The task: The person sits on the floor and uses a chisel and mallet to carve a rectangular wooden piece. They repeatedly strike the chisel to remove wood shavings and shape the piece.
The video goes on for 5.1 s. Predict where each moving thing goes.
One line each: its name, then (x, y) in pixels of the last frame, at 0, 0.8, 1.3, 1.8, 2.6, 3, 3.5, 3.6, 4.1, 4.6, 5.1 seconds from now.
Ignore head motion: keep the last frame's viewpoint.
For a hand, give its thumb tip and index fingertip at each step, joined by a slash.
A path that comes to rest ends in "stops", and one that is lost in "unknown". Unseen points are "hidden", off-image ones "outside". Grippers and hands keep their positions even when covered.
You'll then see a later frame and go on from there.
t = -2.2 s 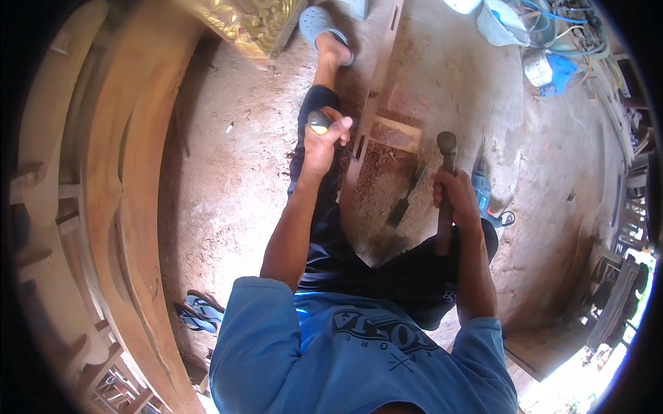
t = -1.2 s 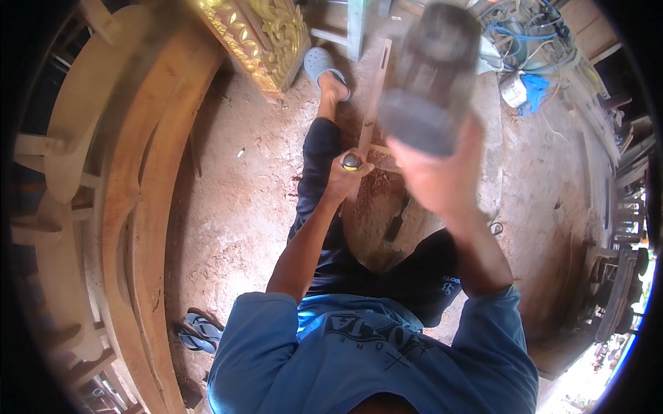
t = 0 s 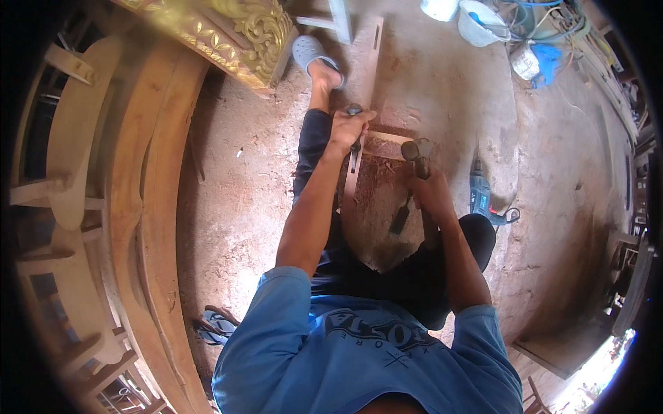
chisel with yellow and black handle: (354, 124) (341, 144) (333, 200) (343, 207) (331, 124) (325, 142) (365, 160) (364, 161) (362, 140) (361, 145) (359, 150)
metal-headed mallet with wooden handle: (421, 169) (402, 170) (398, 171) (399, 171) (400, 184) (400, 183) (436, 164) (482, 158) (427, 153) (370, 149) (414, 202)
left hand: (370, 120)/(363, 123) (361, 147)/(350, 148) (350, 207)/(344, 199) (336, 233)/(350, 221) (342, 109)/(334, 113) (342, 138)/(334, 140) (384, 164)/(375, 163) (385, 165)/(375, 165) (380, 154)/(372, 151) (376, 154)/(377, 138) (383, 149)/(373, 151)
right hand: (408, 179)/(411, 179) (397, 186)/(402, 187) (393, 188)/(397, 189) (393, 186)/(398, 188) (397, 197)/(401, 197) (396, 197)/(402, 198) (424, 182)/(428, 177) (448, 174)/(453, 161) (424, 167)/(430, 158) (377, 174)/(388, 162) (405, 211)/(407, 209)

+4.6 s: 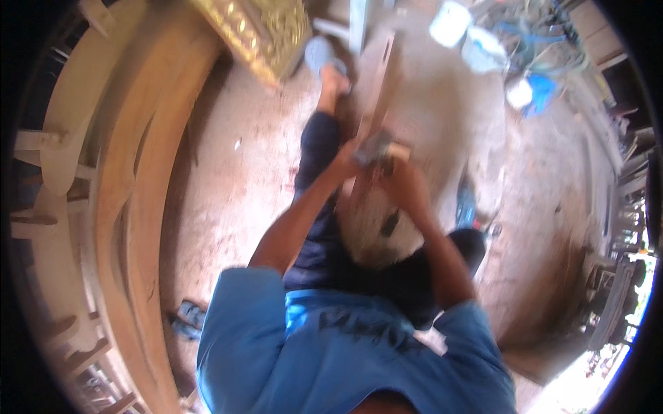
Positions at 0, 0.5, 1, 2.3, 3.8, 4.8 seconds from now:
chisel with yellow and black handle: (365, 150) (363, 154) (366, 142) (354, 155) (354, 158) (360, 135)
metal-headed mallet with wooden handle: (378, 153) (413, 206) (440, 202) (515, 98) (409, 188) (400, 192)
left hand: (380, 159)/(382, 145) (385, 156)/(376, 157) (388, 150)/(380, 153) (374, 160)/(365, 160) (375, 164)/(366, 164) (375, 144)/(365, 148)
right hand: (383, 177)/(393, 167) (403, 214)/(405, 212) (423, 211)/(428, 209) (441, 116)/(450, 117) (401, 199)/(403, 200) (390, 203)/(393, 203)

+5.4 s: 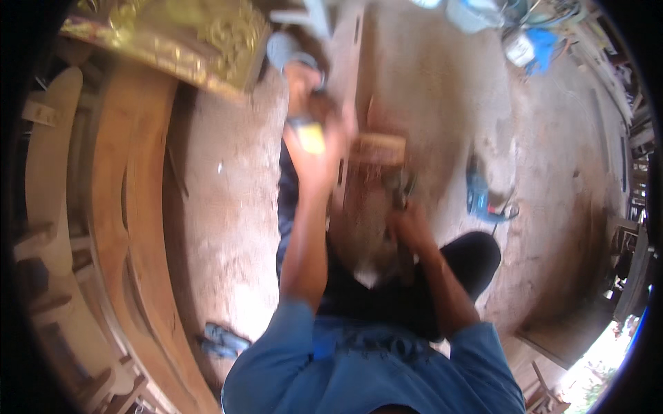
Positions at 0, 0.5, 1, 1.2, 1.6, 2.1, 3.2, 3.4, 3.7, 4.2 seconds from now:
chisel with yellow and black handle: (310, 135) (319, 110) (337, 106) (338, 110) (344, 114) (350, 118) (342, 139) (342, 123) (340, 138) (342, 109)
metal-headed mallet with wooden handle: (400, 200) (398, 198) (436, 157) (485, 102) (358, 125) (404, 36) (406, 173) stops
left hand: (342, 118)/(334, 128) (346, 108)/(336, 113) (362, 105)/(348, 112) (362, 108)/(350, 113) (368, 127)/(362, 118) (368, 124)/(361, 124) (361, 131)/(351, 136) (362, 119)/(353, 125) (363, 131)/(354, 137) (360, 102)/(354, 115)
right hand: (391, 215)/(394, 216) (388, 213)/(392, 206) (415, 174)/(421, 162) (446, 127)/(453, 105) (367, 138)/(377, 122) (383, 65)/(391, 72) (400, 186)/(405, 188) stops

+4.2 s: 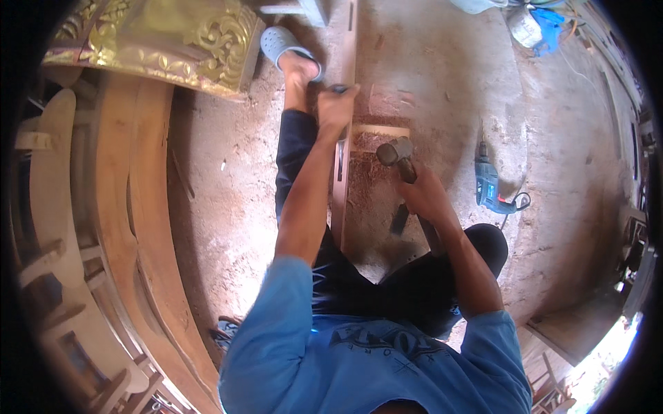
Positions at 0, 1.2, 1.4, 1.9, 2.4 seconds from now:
chisel with yellow and black handle: (339, 101) (344, 126) (323, 104) (326, 117) (329, 116)
left hand: (357, 94)/(352, 107) (371, 93)/(359, 102) (336, 72)/(329, 84) (347, 95)/(339, 107) (351, 101)/(341, 120)

